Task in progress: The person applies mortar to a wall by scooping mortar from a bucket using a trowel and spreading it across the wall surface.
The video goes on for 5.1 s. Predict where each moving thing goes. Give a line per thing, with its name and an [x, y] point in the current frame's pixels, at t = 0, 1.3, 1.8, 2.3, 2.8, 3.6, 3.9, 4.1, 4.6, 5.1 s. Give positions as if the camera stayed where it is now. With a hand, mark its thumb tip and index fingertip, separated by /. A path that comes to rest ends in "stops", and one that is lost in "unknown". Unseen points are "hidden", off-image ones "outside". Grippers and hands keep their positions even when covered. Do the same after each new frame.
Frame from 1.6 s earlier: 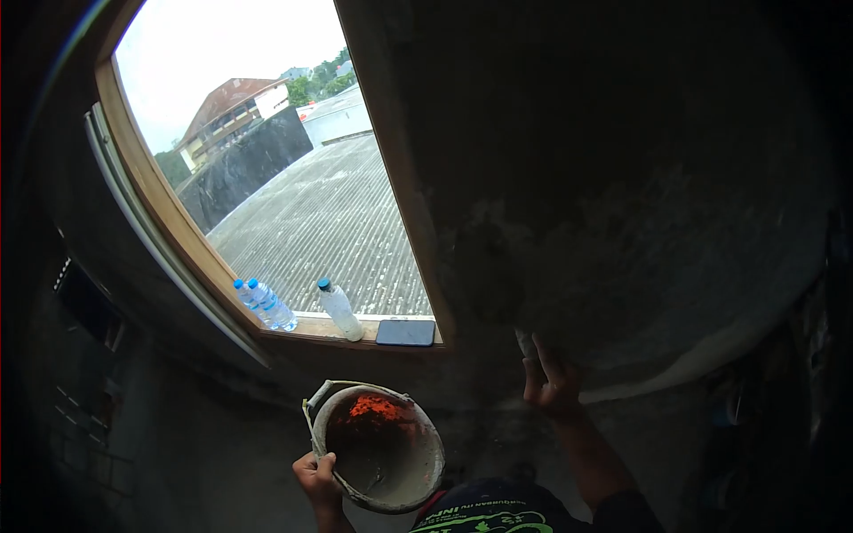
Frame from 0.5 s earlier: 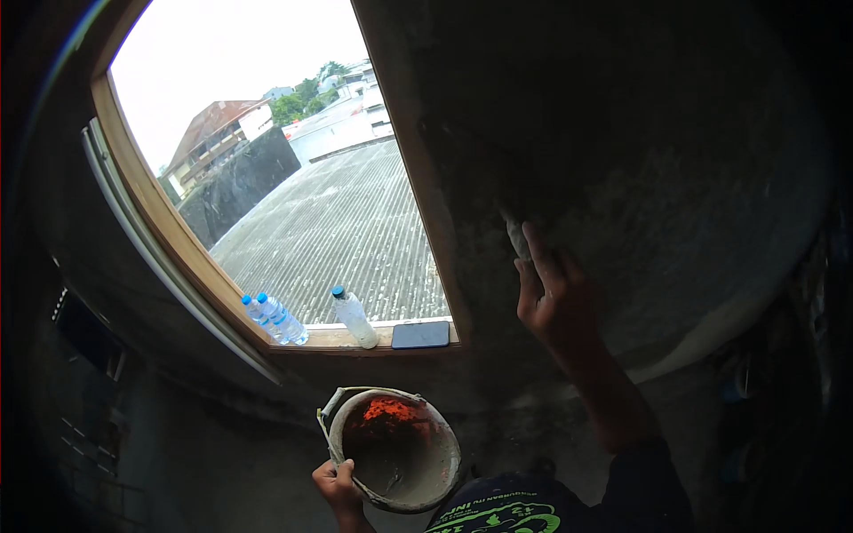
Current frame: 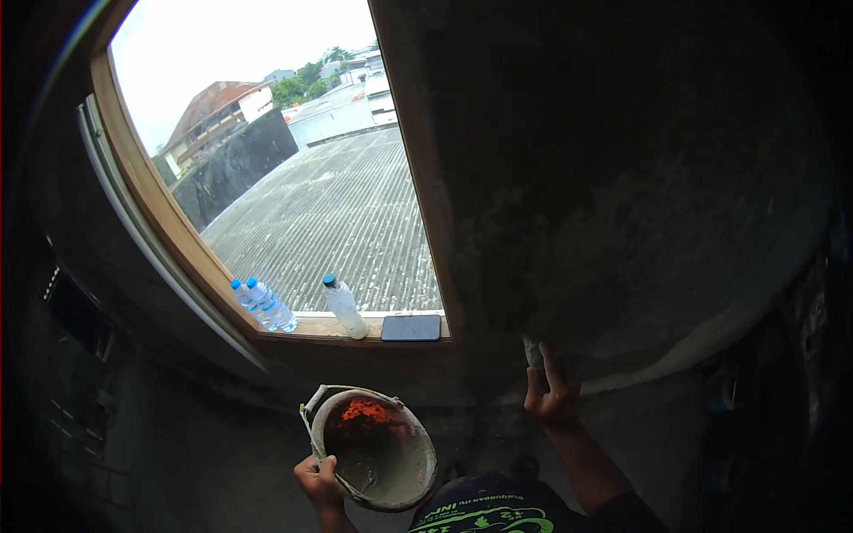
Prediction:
orange mortar-coated bucket: [373, 449] [372, 440] [354, 453] [358, 451] [362, 447] [369, 469] [358, 461] [355, 447] [355, 435] [334, 446]
pointed masonry trowel: [517, 309] [506, 389] [422, 466] [377, 471] [376, 467] [381, 483] [370, 476] [365, 459] [436, 397] [454, 344]
left hand: [331, 460]/[330, 472] [324, 445]/[323, 456] [318, 461]/[311, 476] [319, 462]/[310, 474] [316, 457]/[302, 463] [352, 452]/[339, 452] [353, 454]/[345, 455] [335, 444]/[326, 447] [315, 437]/[311, 451] [302, 448]/[301, 456]
right hand: [532, 368]/[541, 343] [514, 432]/[535, 414] [461, 483]/[462, 462] [414, 477]/[404, 457] [415, 470]/[398, 457] [396, 482]/[400, 481] [380, 477]/[384, 481] [399, 469]/[389, 476] [479, 454]/[461, 430] [461, 439]/[456, 386]

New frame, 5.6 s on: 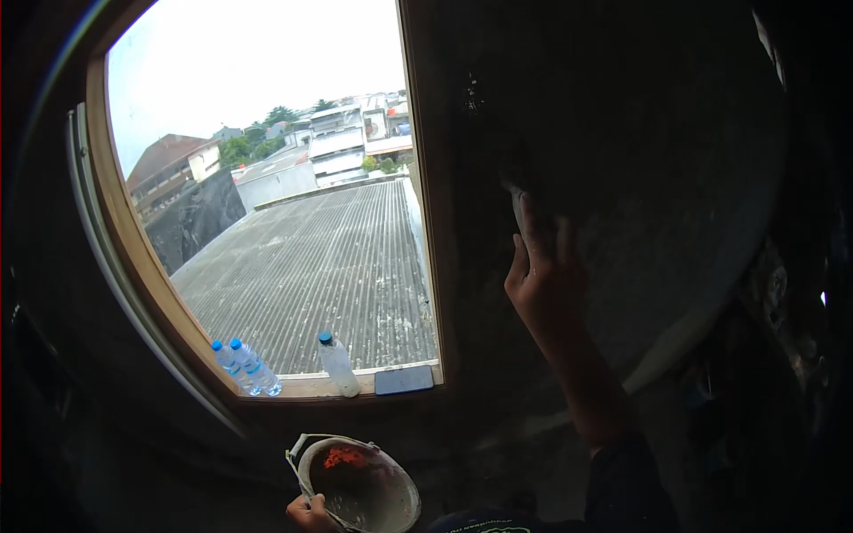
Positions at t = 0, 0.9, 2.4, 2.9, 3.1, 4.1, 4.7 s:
orange mortar-coated bucket: [360, 485] [360, 486] [365, 496] [363, 507] [366, 502] [462, 447] [464, 448]
pointed masonry trowel: [504, 163] [502, 215] [489, 220] [492, 367] [505, 379] [526, 470] [534, 420]
left hand: [314, 496]/[311, 510] [316, 497]/[310, 510] [321, 509]/[318, 522] [319, 515]/[318, 528] [323, 514]/[324, 526] [424, 474]/[432, 494] [421, 474]/[431, 488]
right hand: [521, 240]/[529, 196] [516, 291]/[521, 250] [497, 285]/[510, 249] [498, 409]/[507, 388] [514, 423]/[523, 402] [556, 470]/[545, 489] [577, 413]/[571, 394]

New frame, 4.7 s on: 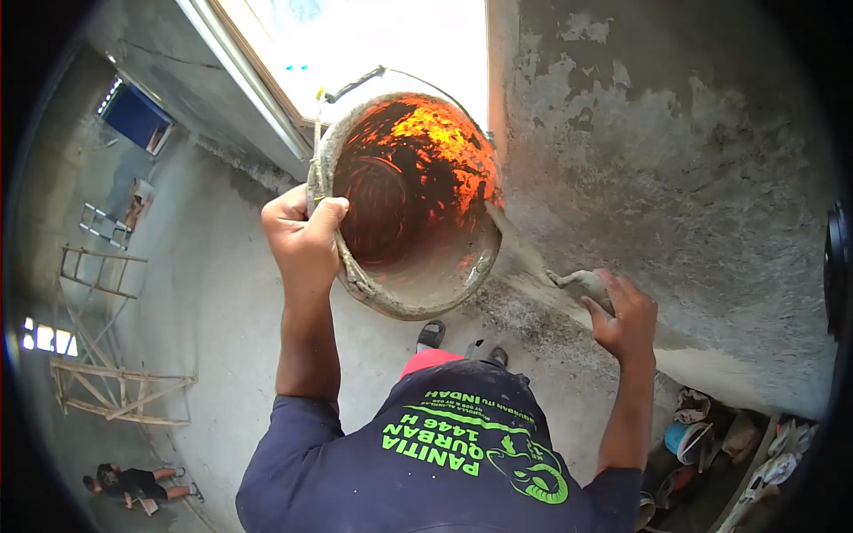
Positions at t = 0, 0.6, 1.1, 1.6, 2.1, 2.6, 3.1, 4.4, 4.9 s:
orange mortar-coated bucket: [407, 205] [394, 203] [387, 215] [383, 216] [375, 217] [375, 225] [374, 220] [388, 222] [397, 228]
pointed masonry trowel: [542, 266] [563, 235] [628, 129] [603, 224] [593, 161] [452, 275] [389, 241] [413, 253] [415, 265]
left hand: [338, 200]/[334, 221] [332, 206]/[326, 223] [336, 216]/[339, 225] [335, 219]/[338, 227] [329, 219]/[325, 229] [340, 251]/[328, 266] [336, 243]/[323, 256] [348, 239]/[341, 242] [368, 231]/[363, 230]
right hand: [588, 304]/[600, 277] [570, 293]/[577, 266] [613, 166]/[635, 153] [583, 272]/[604, 266] [577, 205]/[599, 196] [488, 304]/[494, 288] [407, 264]/[416, 252] [428, 264]/[439, 265] [426, 266]/[435, 264]

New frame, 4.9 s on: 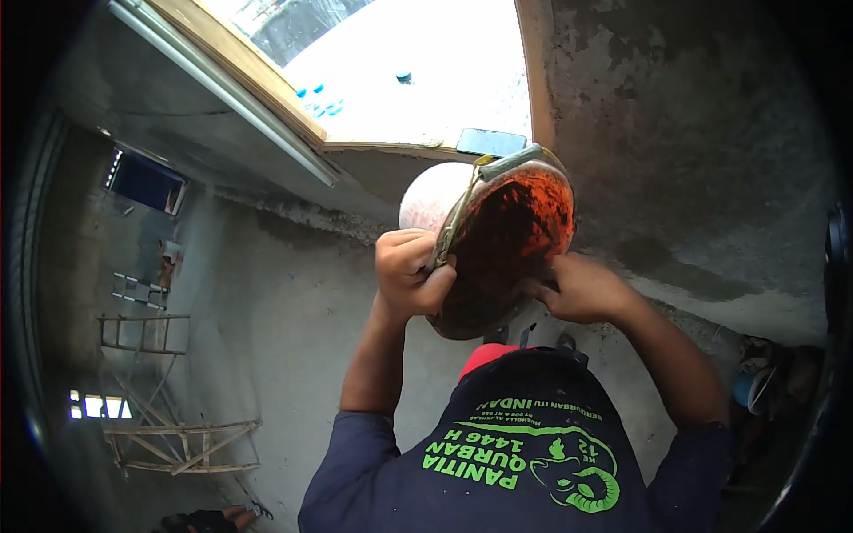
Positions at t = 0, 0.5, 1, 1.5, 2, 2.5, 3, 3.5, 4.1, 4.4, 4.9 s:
orange mortar-coated bucket: [489, 244] [477, 216] [460, 256] [442, 267] [450, 261] [448, 266] [460, 266] [465, 268] [461, 263] [447, 240] [441, 234]
pointed masonry trowel: [513, 286] [512, 282] [646, 153] [630, 79] [645, 69] [619, 122] [648, 211] [604, 79] [687, 137] [645, 277] [465, 226]
left hand: [442, 261]/[433, 260] [403, 228]/[398, 255] [415, 259]/[407, 281] [397, 273]/[394, 290] [403, 265]/[401, 280] [405, 271]/[404, 284] [415, 275]/[414, 290] [419, 274]/[417, 290] [414, 270]/[412, 284] [397, 268]/[396, 296] [397, 271]/[384, 289]
right hand: [532, 286]/[539, 278] [556, 303]/[529, 323] [684, 238]/[639, 216] [635, 139]/[649, 115] [650, 136]/[668, 109] [624, 178]/[637, 151] [644, 258]/[658, 242] [620, 145]/[628, 109] [680, 201]/[696, 183] [634, 293]/[641, 277] [493, 261]/[495, 233]

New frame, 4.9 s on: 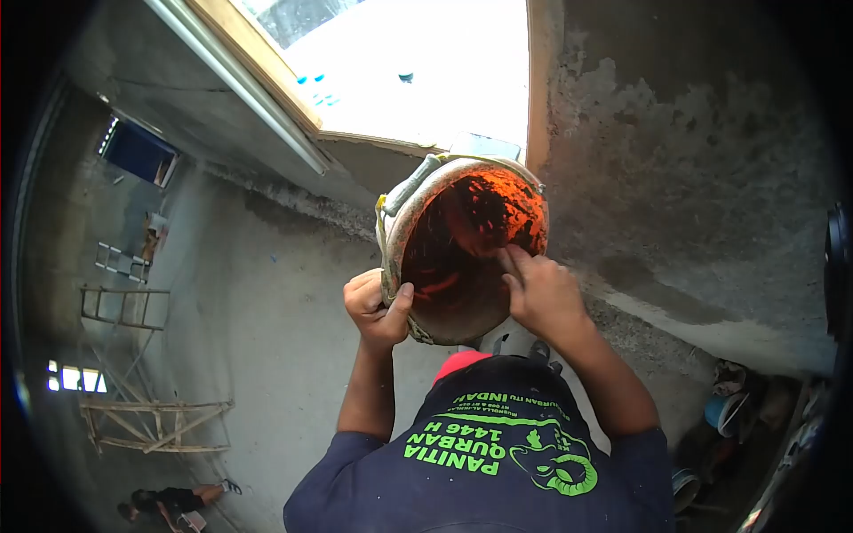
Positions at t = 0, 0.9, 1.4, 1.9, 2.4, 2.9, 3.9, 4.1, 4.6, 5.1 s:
orange mortar-coated bucket: [464, 249] [466, 247] [465, 243] [434, 239] [446, 248] [428, 257] [396, 247] [392, 246] [410, 252] [411, 258]
pointed masonry trowel: [482, 240] [489, 272] [478, 269] [448, 251] [612, 204] [646, 155] [597, 146] [610, 153] [600, 163] [609, 110]
left hand: [410, 286]/[392, 303] [394, 272]/[369, 286] [430, 277]/[414, 282] [393, 260]/[371, 275] [389, 265]/[381, 286] [379, 267]/[379, 281] unknown
right hand: [508, 282]/[513, 251] [539, 299]/[527, 270] [497, 276]/[489, 271] [488, 273]/[459, 276] [649, 275]/[604, 263] [661, 240]/[632, 208] [586, 201]/[608, 187] [593, 211]/[618, 198] [605, 226]/[623, 205] [615, 186]/[630, 159]

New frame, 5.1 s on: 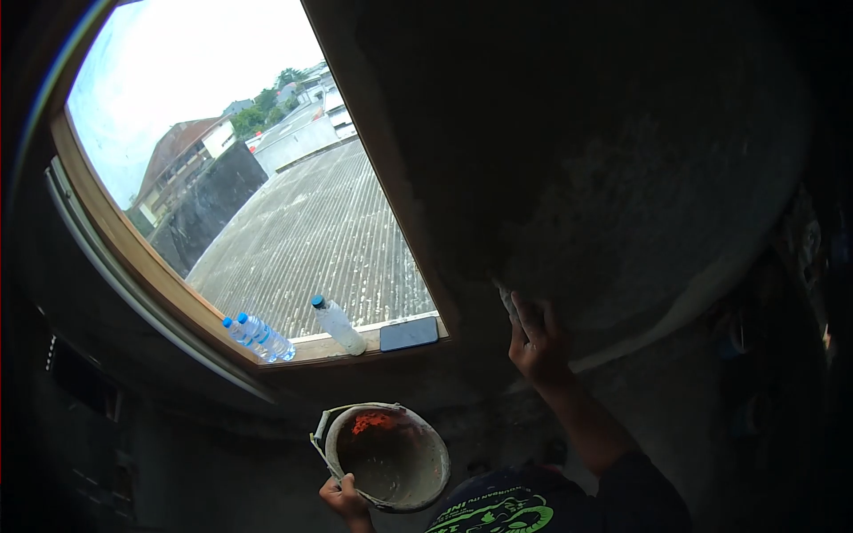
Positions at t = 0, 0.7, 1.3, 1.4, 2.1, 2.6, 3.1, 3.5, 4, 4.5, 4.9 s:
orange mortar-coated bucket: [388, 457] [388, 457] [417, 452] [426, 455] [438, 445] [423, 429] [424, 412] [428, 412] [409, 413] [407, 441] [403, 446]
pointed masonry trowel: [482, 264] [497, 321] [508, 287] [522, 327] [516, 290] [495, 434] [453, 433] [444, 451] [511, 357] [509, 239] [529, 257]
left hand: [348, 477]/[351, 488] [346, 477]/[346, 489] [377, 474]/[378, 488] [383, 478]/[386, 491] [397, 472]/[401, 483] [397, 468]/[397, 489] [410, 456]/[405, 464] [399, 431]/[390, 436] [359, 442]/[367, 456] [366, 454]/[370, 467] [367, 462]/[370, 475]
right hand: [517, 319]/[517, 294] [512, 362]/[518, 343] [535, 330]/[531, 309] [549, 359]/[546, 341] [543, 335]/[540, 311] [552, 434]/[540, 415] [483, 428]/[484, 420] [479, 439]/[463, 438] [566, 380]/[537, 386] [538, 290]/[546, 262] [546, 304]/[553, 281]

